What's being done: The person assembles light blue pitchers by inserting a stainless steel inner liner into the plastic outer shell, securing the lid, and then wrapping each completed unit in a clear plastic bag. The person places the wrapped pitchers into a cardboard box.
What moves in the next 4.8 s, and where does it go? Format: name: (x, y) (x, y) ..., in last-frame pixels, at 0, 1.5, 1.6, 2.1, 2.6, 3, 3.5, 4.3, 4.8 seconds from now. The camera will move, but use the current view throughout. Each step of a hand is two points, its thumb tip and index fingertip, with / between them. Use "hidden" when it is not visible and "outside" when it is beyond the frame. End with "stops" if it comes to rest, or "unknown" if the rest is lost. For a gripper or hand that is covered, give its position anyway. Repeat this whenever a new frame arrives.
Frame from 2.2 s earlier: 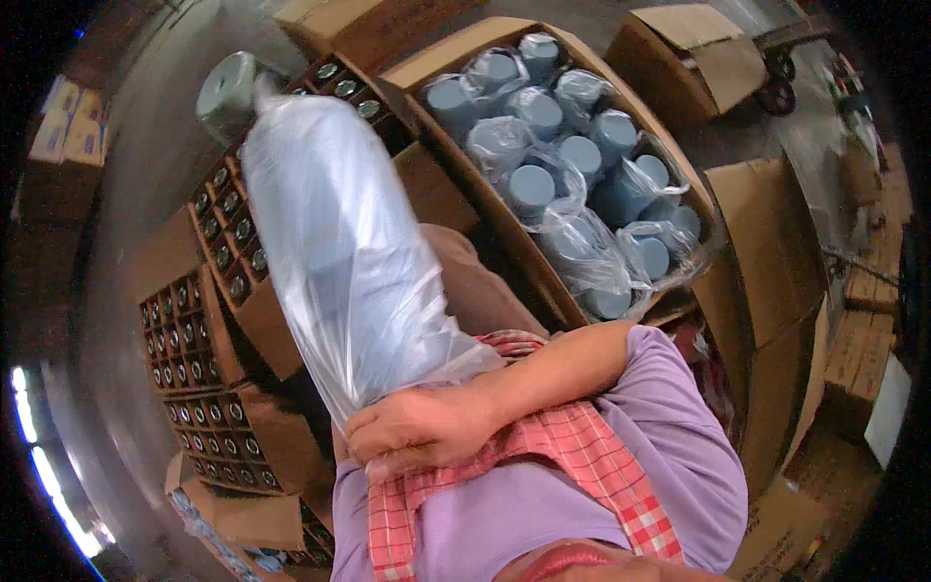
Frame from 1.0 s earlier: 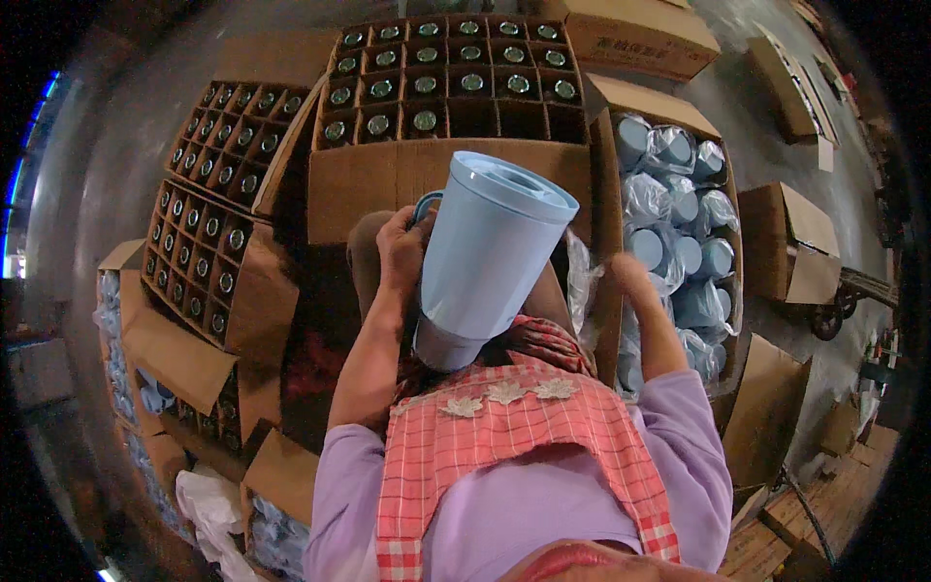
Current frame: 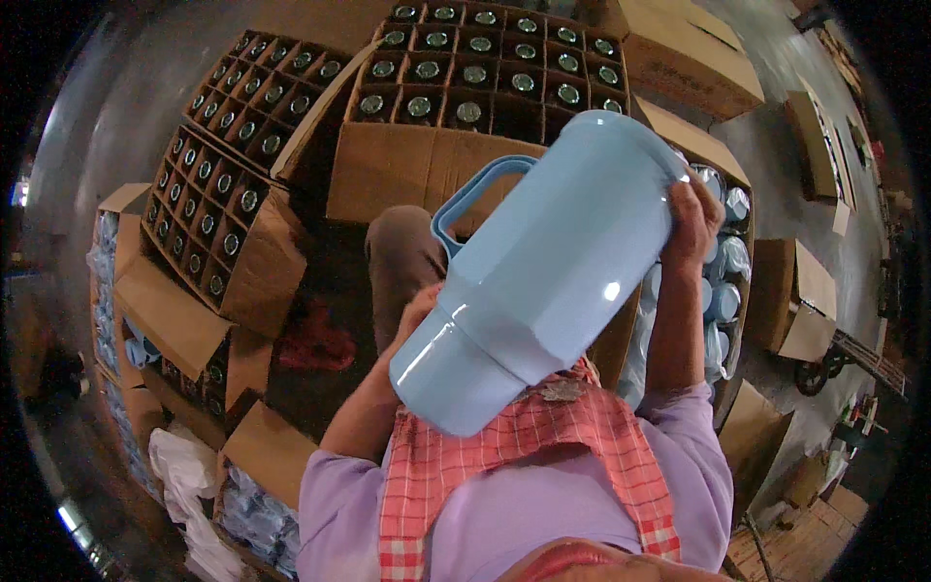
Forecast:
light blue pitcher shell: (560, 255) (419, 147) (415, 141) (369, 178) (342, 181) (365, 197) (375, 250) (367, 269) (364, 247)
round blue base cap with hole: (640, 143) (476, 98) (471, 94) (566, 96) stops
shiny silver inner liner: (467, 112) (467, 112) (467, 112) (467, 112) (475, 78) (516, 236) (504, 301) (473, 308) (453, 253)
light blue cup lid: (448, 378) (331, 217) (338, 207) (317, 228) (292, 244) (277, 228) (287, 242) (281, 240) (290, 218)
left hand: (422, 316)/(476, 276) (312, 224)/(300, 209) (317, 214)/(310, 199) (291, 220)/(308, 213) (266, 243)/(279, 230) (255, 237)/(275, 200) (268, 250)/(290, 206) (264, 240)/(290, 201) (278, 206)/(311, 196)
right hand: (674, 188)/(666, 163) (480, 100)/(476, 95) (479, 107)/(479, 101) (523, 118)/(522, 100) (490, 90)/(486, 53) (505, 177)/(460, 147) (491, 185)/(493, 180) (514, 313)/(501, 274) (478, 293)/(479, 224)

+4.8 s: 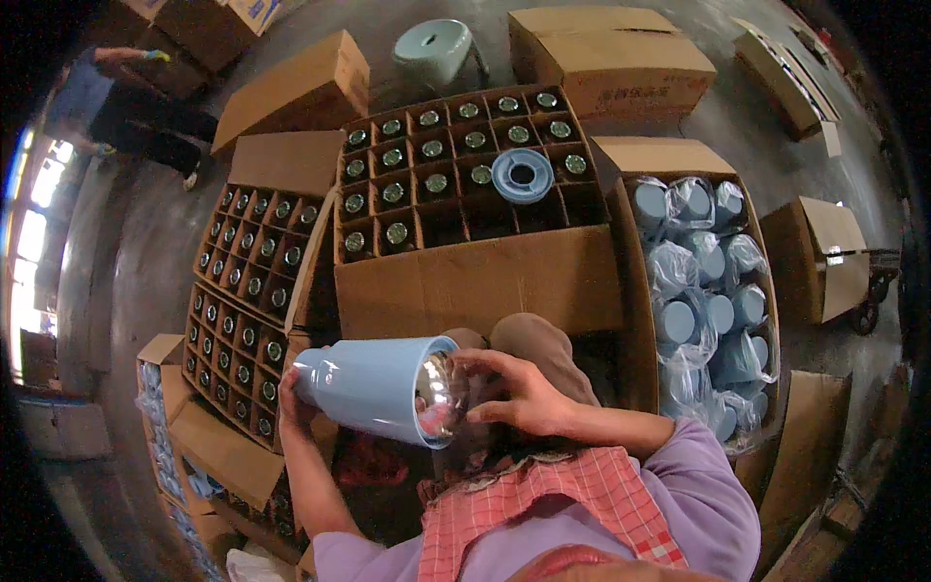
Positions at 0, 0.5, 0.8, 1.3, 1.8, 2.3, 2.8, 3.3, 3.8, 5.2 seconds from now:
light blue pitcher shell: (378, 387) (384, 368) (393, 380) (433, 378) (487, 359) (506, 352) (527, 347) (497, 414) (430, 391) (420, 401)
round blue base cap with hole: (522, 175) (522, 175) (522, 175) (522, 175) (522, 175) (522, 175) (522, 175) (522, 175) (525, 174) (471, 309)
shiny silver inner liner: (441, 393) (431, 364) (449, 371) (525, 367) hidden hidden hidden (511, 376) (433, 355) (465, 312)
light blue cup lid: (307, 377) (331, 394) (325, 401) (342, 398) (374, 388) (404, 389) (438, 394) (461, 483) hidden (400, 470)
left hand: (293, 372)/(320, 352) (311, 378)/(339, 371) (304, 395)/(325, 376) (314, 392)/(331, 371) (371, 410)/(336, 342) (416, 425)/(351, 349) (460, 429)/(391, 361) (434, 403)/(428, 372) (355, 373)/(365, 358) (348, 392)/(361, 396)
right hand: (474, 419)/(460, 357) (457, 414)/(445, 333) (458, 394)/(468, 338) (509, 387)/(508, 314) (589, 345)/(565, 322) (576, 338)/(568, 304) (603, 339)/(580, 316) (564, 433)/(526, 383) (513, 201)/(509, 188) (518, 395)/(478, 360)

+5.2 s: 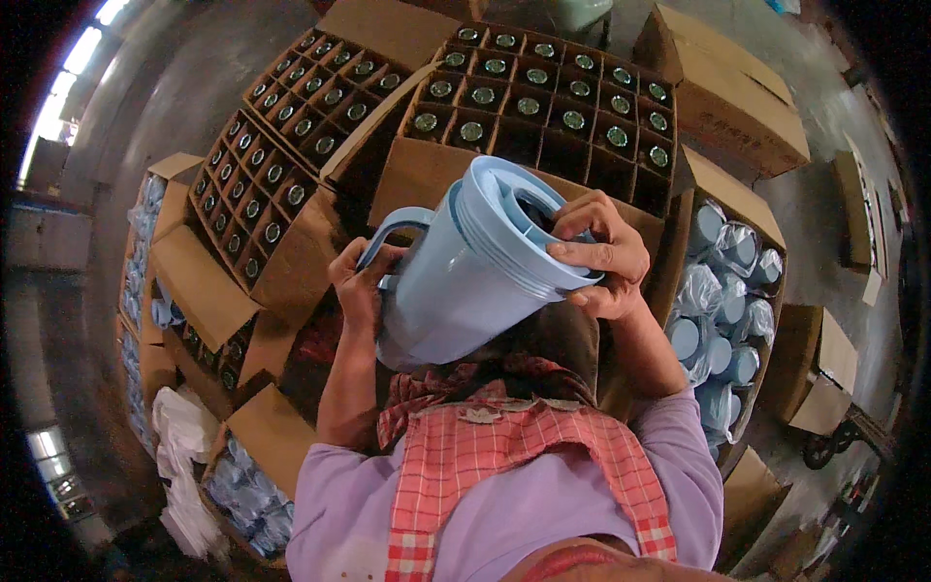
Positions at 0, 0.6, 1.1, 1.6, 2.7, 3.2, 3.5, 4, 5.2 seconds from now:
light blue pitcher shell: (463, 276) (473, 280) (488, 276) (487, 276) (512, 312) (501, 339) (512, 345) (510, 315) (486, 365)
round blue base cap with hole: (531, 221) (555, 218) (567, 238) (555, 226) (594, 281) (580, 316) (581, 322) (575, 264) (521, 331)
shiny silver inner liner: (535, 215) hidden hidden hidden hidden (578, 308) (579, 307) hidden (521, 328)
light blue cup lid: (396, 346) (408, 360) (372, 326) (408, 358) (425, 377) hidden hidden hidden hidden
left hand: (382, 243)/(390, 255) (419, 261)/(407, 264) (432, 265)/(414, 264) (424, 246)/(403, 259) (463, 254)/(459, 261) (513, 278)/(509, 286) (528, 280)/(525, 291) (495, 245)/(500, 249) (449, 320)/(445, 311)
right hand: (573, 306)/(551, 254) (564, 276)/(562, 231) (578, 262)/(580, 232) (592, 291)/(589, 259) (619, 405)/(606, 295) (644, 362)/(628, 348) (621, 362)/(635, 345) (639, 306)/(652, 288) (599, 307)/(602, 321)

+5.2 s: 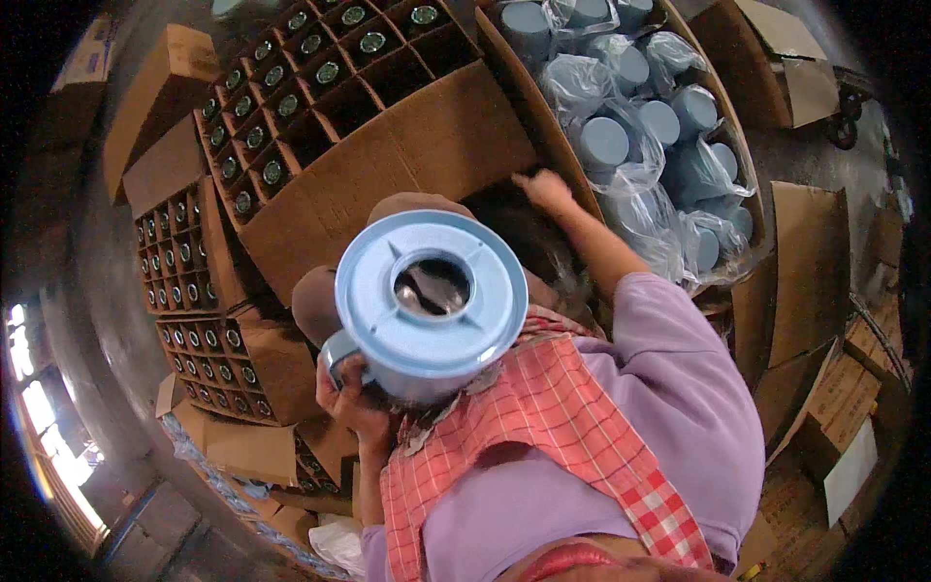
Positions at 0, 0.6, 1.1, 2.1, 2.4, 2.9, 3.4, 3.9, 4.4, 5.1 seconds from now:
light blue pitcher shell: (425, 349) (375, 305) (391, 297) (351, 272) (267, 242) (269, 224) (287, 212) (291, 186) (520, 54) (716, 212)
clear plastic bag: (564, 274) (486, 188) (388, 120) (324, 223) (223, 232) (231, 239) (252, 224) (253, 196) (483, 23) (694, 222)
round blue base cap with hole: (432, 291) (339, 249) (365, 232) (310, 190) (177, 218) (174, 245) (175, 221) (178, 190) outside hidden
shiny silver inner liner: (432, 287) (336, 248) (363, 232) hidden hidden hidden (353, 191) hidden hidden hidden
light blue cup lid: hidden hidden hidden (421, 369) (392, 272) (385, 231) (468, 245) (457, 204) (641, 197) (737, 208)
left hand: (344, 362)/(341, 354) (266, 292)/(285, 260) (341, 155)/(329, 125) (308, 315)/(307, 298) (281, 292)/(276, 271) (294, 261)/(302, 236) (313, 262)/(322, 246) (345, 243)/(328, 223) (409, 165)/(445, 140) (493, 213)/(503, 192)
right hand: (512, 180)/(530, 185) (474, 162)/(466, 149) (426, 65)/(387, 72) (443, 233)/(429, 216) (452, 293)/(420, 234) (406, 252)/(416, 163) (509, 241)/(515, 168) (473, 229)/(475, 146) (647, 202)/(591, 150) (709, 221)/(740, 187)

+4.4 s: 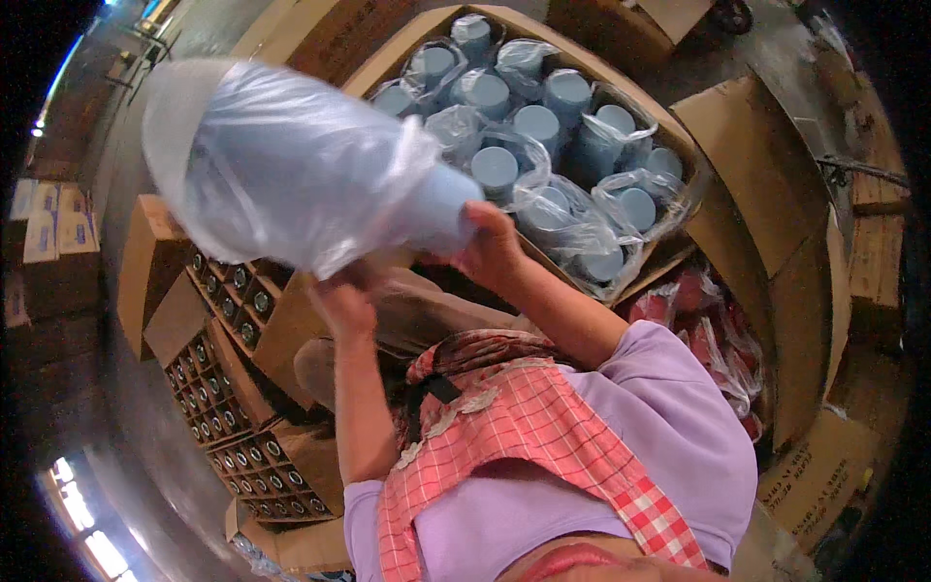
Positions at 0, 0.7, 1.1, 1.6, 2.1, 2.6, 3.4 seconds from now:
light blue pitcher shell: (313, 172) (581, 168) (570, 158) (564, 164) stops
clear plastic bag: (284, 167) (584, 188) (579, 185) (574, 135) stops
light blue cup lid: (444, 208) (605, 149) (581, 139) (569, 154) stops
light blue pitcher in plastic bag: (545, 215) (545, 215) (545, 215) (540, 212) (534, 204) (561, 215) (567, 215)
left hand: (315, 269)/(334, 241) (392, 276)/(397, 257) (378, 283)/(381, 262) (379, 283)/(380, 262) (435, 262)/(450, 252) (521, 237)/(509, 177) (538, 241)/(540, 231)
right hand: (475, 205)/(430, 192) (608, 178)/(616, 129) (581, 169)/(587, 125) (541, 227)/(555, 224) (490, 222)/(491, 220) (691, 167)/(675, 174) (517, 180)/(515, 182)

